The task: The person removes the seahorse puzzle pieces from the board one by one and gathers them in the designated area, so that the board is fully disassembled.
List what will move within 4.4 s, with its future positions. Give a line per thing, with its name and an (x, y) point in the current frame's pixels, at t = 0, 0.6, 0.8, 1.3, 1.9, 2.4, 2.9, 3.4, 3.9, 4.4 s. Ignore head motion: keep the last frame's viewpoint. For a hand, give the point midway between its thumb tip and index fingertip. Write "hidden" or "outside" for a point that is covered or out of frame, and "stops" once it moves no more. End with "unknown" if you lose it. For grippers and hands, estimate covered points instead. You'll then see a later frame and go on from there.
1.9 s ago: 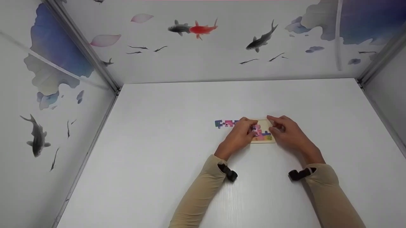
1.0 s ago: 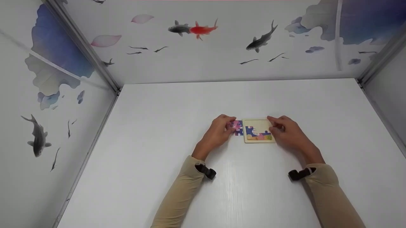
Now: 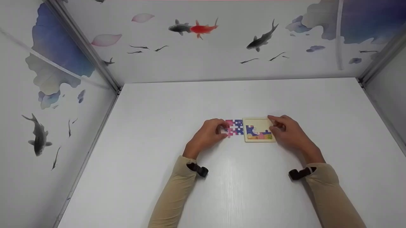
left hand: (230, 132) (231, 134) (233, 132) (249, 131) (254, 130) stops

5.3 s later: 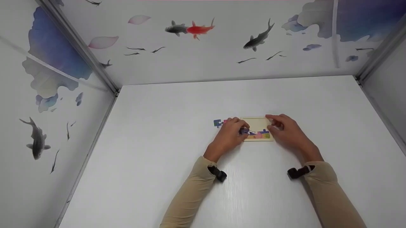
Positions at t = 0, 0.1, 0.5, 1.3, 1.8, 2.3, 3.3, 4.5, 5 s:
blue and white puzzle piece: (244, 130) (244, 130) (243, 131) (242, 131) (241, 131) (240, 131) (216, 132) hidden (216, 131)
left hand: (251, 132) (250, 132) (250, 132) (251, 129) (246, 133) (247, 132) (219, 133) (249, 131) (268, 137)

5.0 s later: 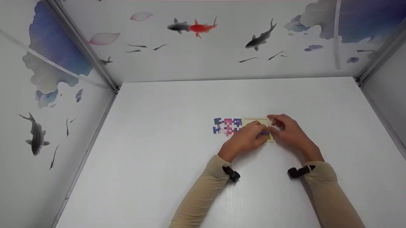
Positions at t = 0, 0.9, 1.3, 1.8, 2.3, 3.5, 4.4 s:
blue and green corner puzzle piece: (266, 135) (266, 135) (266, 135) (266, 135) (265, 134) (237, 139) (238, 139)
left hand: (268, 136) (269, 135) (269, 135) (269, 136) (268, 134) (240, 140) (240, 140)

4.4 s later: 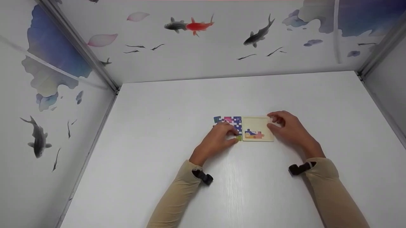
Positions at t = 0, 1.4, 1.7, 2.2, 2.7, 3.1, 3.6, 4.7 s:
pink and orange puzzle piece: (258, 135) (259, 135) (259, 135) (259, 134) (258, 135) (254, 133) (234, 132) (229, 137)
left hand: (240, 138) (263, 135) (263, 135) (262, 135) (263, 135) (258, 133) (238, 132) (231, 138)

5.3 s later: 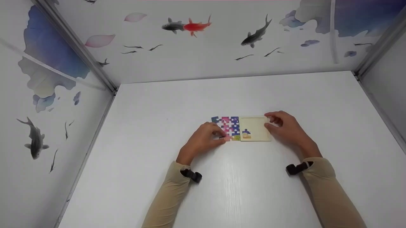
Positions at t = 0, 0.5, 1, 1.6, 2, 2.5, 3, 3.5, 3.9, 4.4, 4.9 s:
blue and yellow corner puzzle piece: (246, 134) (246, 134) (246, 134) (245, 134) (246, 133) (247, 134) (242, 134) (224, 133) (214, 136) stops
left hand: (228, 139) (230, 139) (249, 135) (252, 135) (252, 134) (253, 135) (247, 135) (230, 134) (220, 137) stops

